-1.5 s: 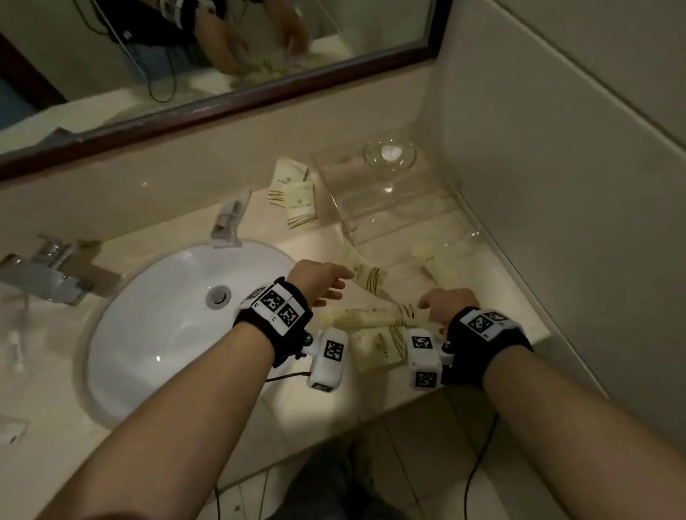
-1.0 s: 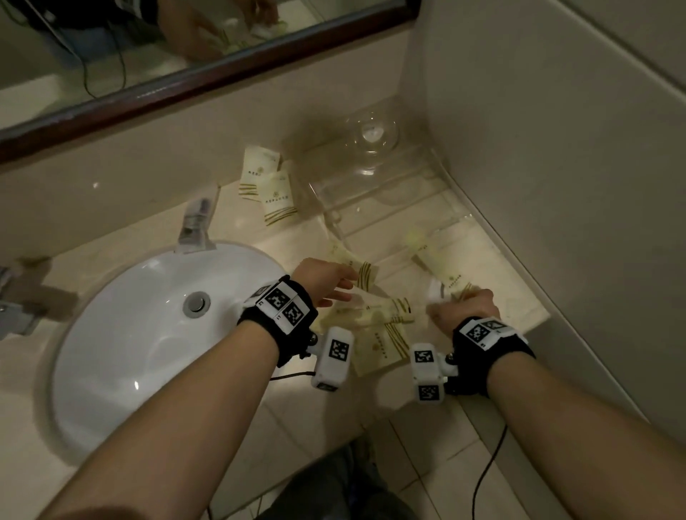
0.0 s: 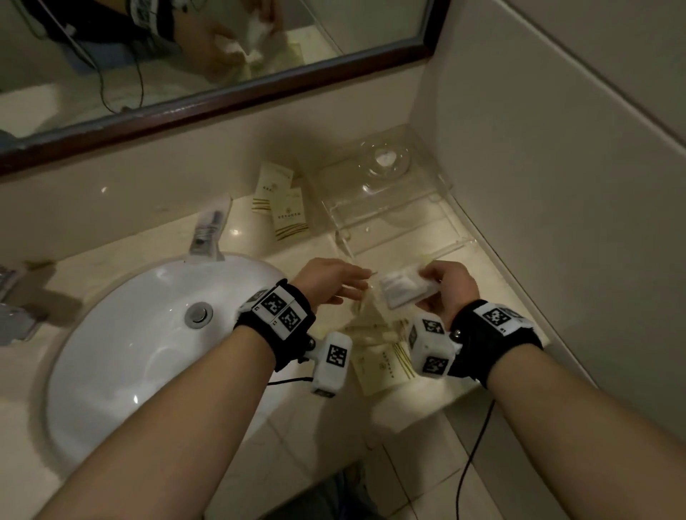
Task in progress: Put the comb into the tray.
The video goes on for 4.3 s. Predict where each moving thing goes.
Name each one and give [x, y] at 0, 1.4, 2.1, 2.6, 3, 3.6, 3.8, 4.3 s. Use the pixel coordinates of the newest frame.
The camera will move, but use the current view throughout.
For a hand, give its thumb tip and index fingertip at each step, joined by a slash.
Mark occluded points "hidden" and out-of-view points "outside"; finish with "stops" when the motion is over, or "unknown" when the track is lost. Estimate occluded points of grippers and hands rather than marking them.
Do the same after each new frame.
small white packet with pink stripe: [407, 286] [395, 240] [384, 246] [385, 257] stops
left hand: [368, 271]/[365, 276] [389, 233]/[378, 234] [373, 248]/[373, 240] [383, 260]/[378, 257] [375, 254]/[381, 254] [337, 231]/[345, 232] [291, 223]/[298, 228] [189, 254]/[192, 260]
right hand: [418, 275]/[417, 280] [403, 221]/[403, 227] [401, 235]/[400, 236] [398, 249]/[401, 242] [393, 253]/[401, 249] [378, 230]/[390, 236] [334, 231]/[345, 230] [246, 231]/[243, 240]

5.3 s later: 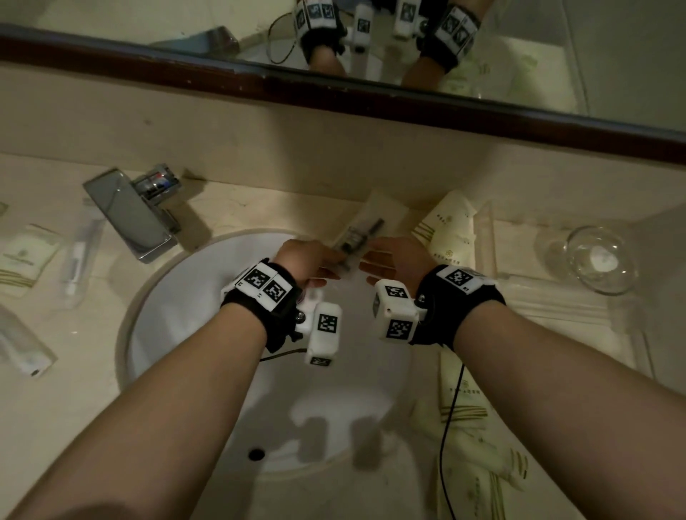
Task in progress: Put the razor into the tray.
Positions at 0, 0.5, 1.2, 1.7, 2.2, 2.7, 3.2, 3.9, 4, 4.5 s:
dark razor in translucent packet: [364, 228] [426, 266] [602, 341] [609, 353] [610, 374] [604, 369] [593, 362] [588, 382] [589, 382] hidden
left hand: [336, 259]/[339, 263] [397, 302]/[393, 301] [589, 347]/[577, 344] [668, 334]/[621, 338] [606, 380]/[607, 365] [587, 358]/[578, 341] [585, 365]/[572, 353] [586, 368]/[570, 381] [583, 358]/[573, 373] [560, 327]/[551, 336]
right hand: [369, 245]/[363, 249] [411, 284]/[407, 289] [589, 381]/[563, 364] [622, 372]/[611, 356] [626, 366]/[618, 364] [604, 384]/[598, 360] [586, 374]/[587, 334] [591, 376]/[583, 364] [583, 374]/[581, 357] [597, 342]/[580, 323]

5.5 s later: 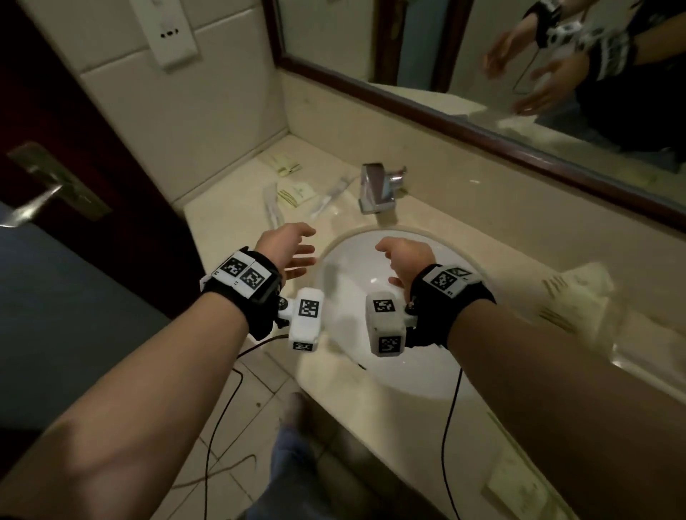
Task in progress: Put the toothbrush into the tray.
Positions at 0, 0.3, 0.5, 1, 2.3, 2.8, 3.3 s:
toothbrush in long translucent wrapper: [272, 207] [272, 207] [272, 207] [262, 204] [359, 222] [478, 292] [585, 369]
left hand: [313, 231]/[308, 238] [261, 210]/[265, 217] [256, 198]/[259, 206] [261, 201]/[262, 208] [335, 209]/[342, 204] [454, 281]/[457, 267] [543, 325]/[553, 330]
right hand: [378, 245]/[378, 258] [315, 223]/[319, 231] [296, 212]/[305, 221] [274, 220]/[279, 224] [381, 232]/[392, 240] unknown

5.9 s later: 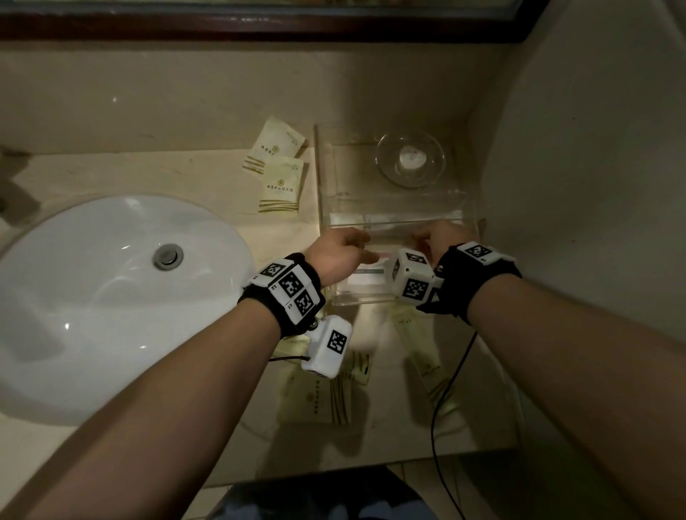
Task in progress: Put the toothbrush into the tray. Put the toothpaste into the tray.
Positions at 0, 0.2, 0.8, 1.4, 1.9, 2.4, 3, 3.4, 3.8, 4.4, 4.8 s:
left hand: [378, 258]/[370, 237] [379, 254]/[369, 231] [381, 255]/[375, 241] [226, 221]/[234, 222] outside outside outside outside outside outside outside
right hand: [411, 237]/[413, 234] [411, 232]/[406, 228] [424, 237]/[417, 231] [298, 213]/[316, 224] outside/[58, 233] outside outside outside outside outside outside

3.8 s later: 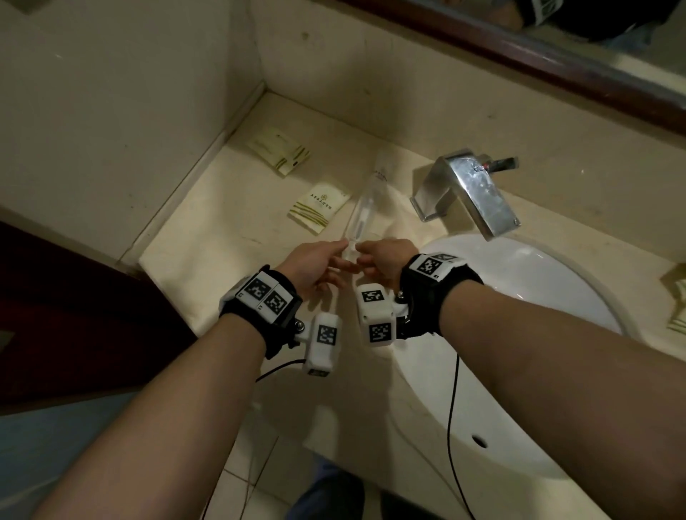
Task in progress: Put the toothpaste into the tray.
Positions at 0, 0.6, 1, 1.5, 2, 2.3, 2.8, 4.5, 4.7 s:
toothbrush in long translucent wrapper: [367, 207] [365, 223] [366, 223] [452, 280] [673, 353] outside outside outside outside
left hand: [347, 241]/[350, 256] [344, 262]/[341, 270] [362, 261]/[365, 269] [430, 255]/[428, 262] [659, 336]/[658, 350] outside outside outside outside
right hand: [356, 247]/[359, 254] [361, 242]/[366, 252] [372, 259]/[379, 255] [507, 331]/[506, 324] outside outside outside outside outside

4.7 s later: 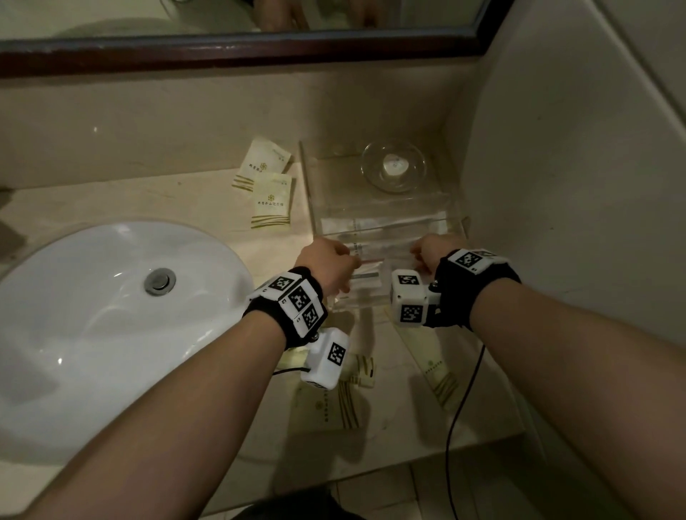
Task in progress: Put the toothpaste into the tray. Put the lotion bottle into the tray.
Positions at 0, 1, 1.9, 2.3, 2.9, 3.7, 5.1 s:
long pale yellow comb packet: [430, 362] [430, 362] [430, 362] [421, 365] [464, 348] [450, 287] [448, 245]
left hand: [357, 257]/[358, 263] [350, 256]/[348, 266] [433, 335]/[420, 329] [419, 328]/[409, 323] [464, 360]/[459, 347] [439, 297]/[437, 280] [444, 247]/[446, 249]
right hand: [410, 246]/[417, 243] [415, 279]/[422, 279] [441, 397]/[444, 390] [432, 393]/[438, 395] [490, 404]/[491, 389] [464, 321]/[453, 318] [460, 270]/[463, 275]

